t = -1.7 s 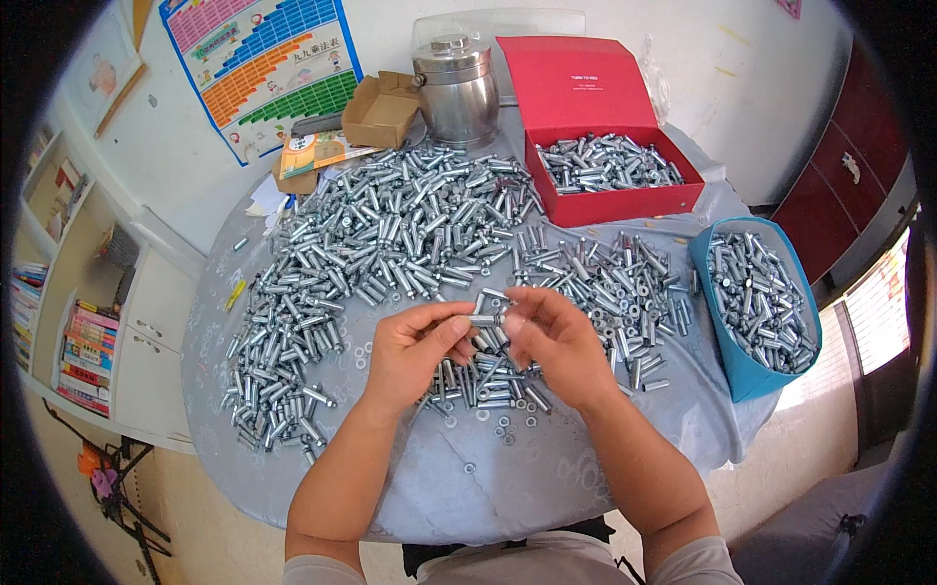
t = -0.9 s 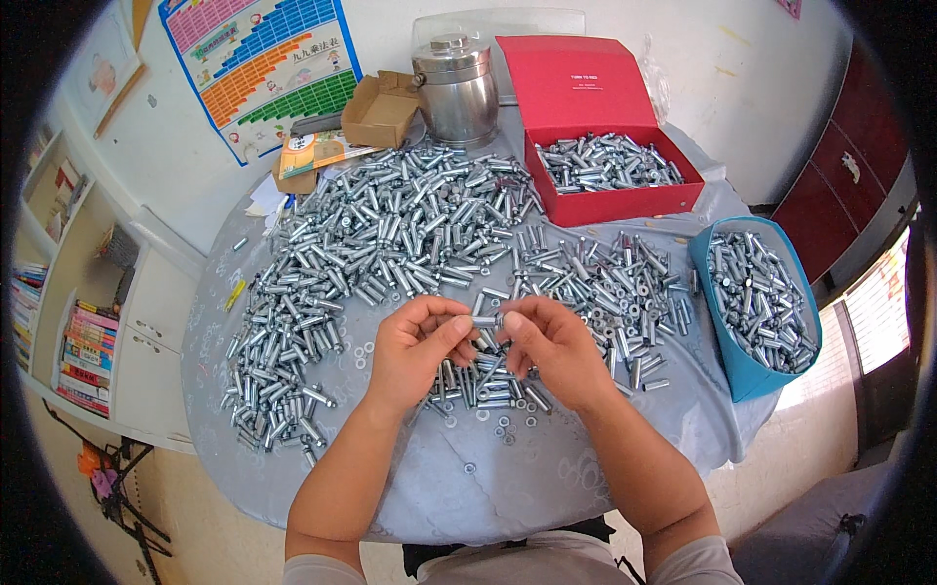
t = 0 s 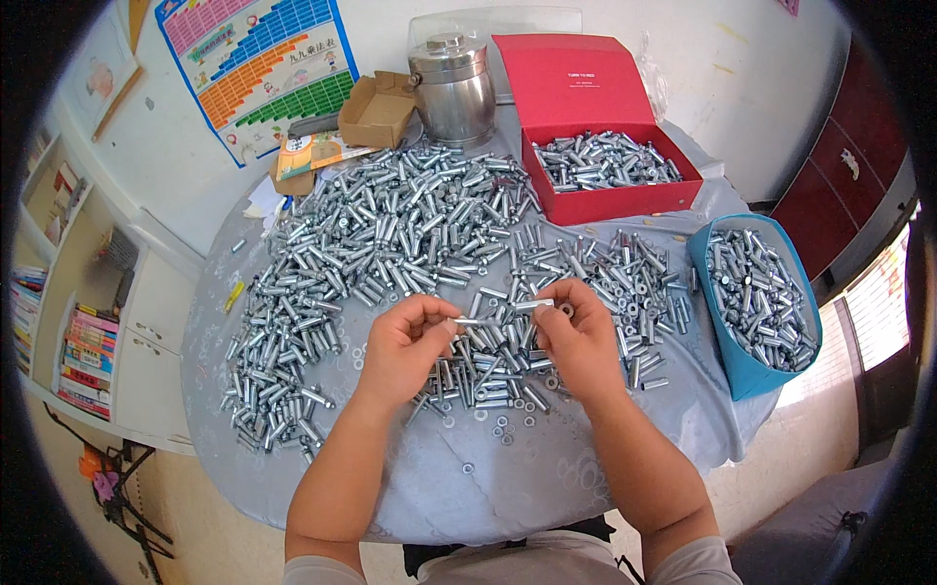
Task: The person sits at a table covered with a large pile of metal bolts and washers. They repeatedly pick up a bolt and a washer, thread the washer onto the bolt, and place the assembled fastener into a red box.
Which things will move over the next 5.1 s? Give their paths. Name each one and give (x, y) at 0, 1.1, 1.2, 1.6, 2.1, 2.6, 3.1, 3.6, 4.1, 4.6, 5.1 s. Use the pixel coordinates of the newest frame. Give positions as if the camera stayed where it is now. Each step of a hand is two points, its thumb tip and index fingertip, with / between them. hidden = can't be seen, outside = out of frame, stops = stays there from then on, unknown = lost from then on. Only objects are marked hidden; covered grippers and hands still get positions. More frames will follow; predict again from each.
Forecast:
silver expansion bolt: hidden (496, 258) (491, 286) (489, 307) (485, 329) (484, 329) (484, 325) (482, 329) (474, 327) (478, 342) (439, 336)
left hand: (454, 326)/(461, 312) (485, 293)/(483, 283) (482, 295)/(477, 286) (478, 325)/(469, 313) (466, 339)/(472, 324) (463, 335)/(471, 324) (459, 331)/(468, 322) (457, 327)/(466, 329) (451, 320)/(462, 333) (460, 334)/(466, 334) (433, 340)/(439, 329)
right hand: (534, 312)/(535, 306) (559, 297)/(560, 285) (557, 295)/(556, 287) (530, 301)/(525, 308) (508, 314)/(504, 317) (503, 334)/(498, 318) (503, 330)/(497, 320) (500, 335)/(494, 325) (500, 336)/(498, 314) (495, 347)/(496, 333) (520, 326)/(520, 312)

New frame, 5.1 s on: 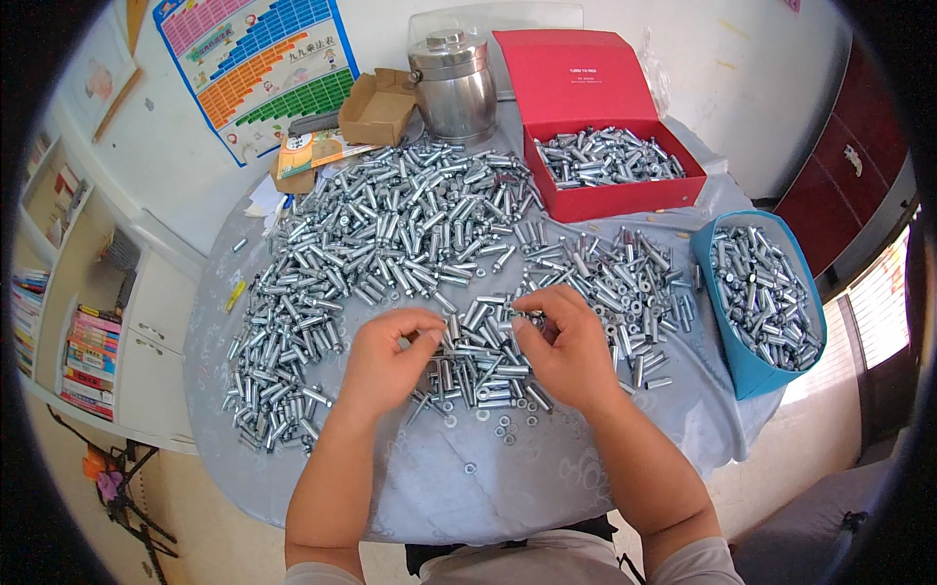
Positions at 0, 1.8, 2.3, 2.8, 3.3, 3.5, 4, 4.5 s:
silver expansion bolt: (445, 303) (484, 327) (484, 323) (484, 323) (482, 322) (480, 318) (485, 329) (448, 331)
left hand: (434, 338)/(441, 328) (462, 327)/(471, 319) (457, 324)/(468, 316) (457, 322)/(467, 314) (457, 320)/(466, 314) (463, 323)/(468, 312) (474, 337)/(476, 322) (443, 330)/(445, 326)
right hand: (523, 325)/(523, 311) (506, 332)/(502, 321) (504, 327)/(500, 323) (505, 333)/(500, 323) (505, 332)/(499, 325) (515, 317)/(514, 309) (502, 332)/(500, 318) (534, 311)/(535, 301)

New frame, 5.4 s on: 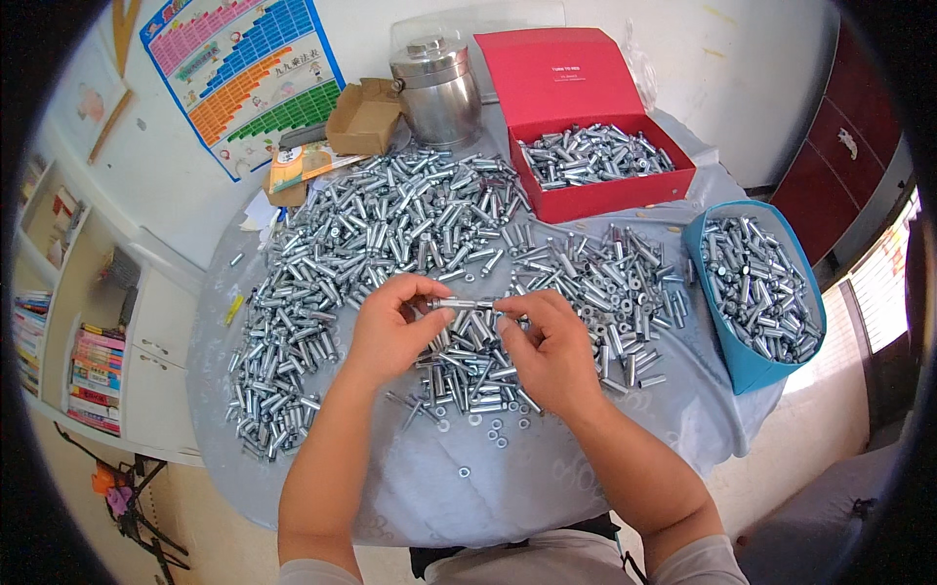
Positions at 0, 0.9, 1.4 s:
silver expansion bolt: (463, 303) (466, 337) (478, 324)
left hand: (445, 315)/(443, 296) (470, 346)/(471, 309) (459, 334)/(465, 322)
right hand: (507, 327)/(504, 310) (491, 330)/(498, 337) (503, 315)/(496, 305)

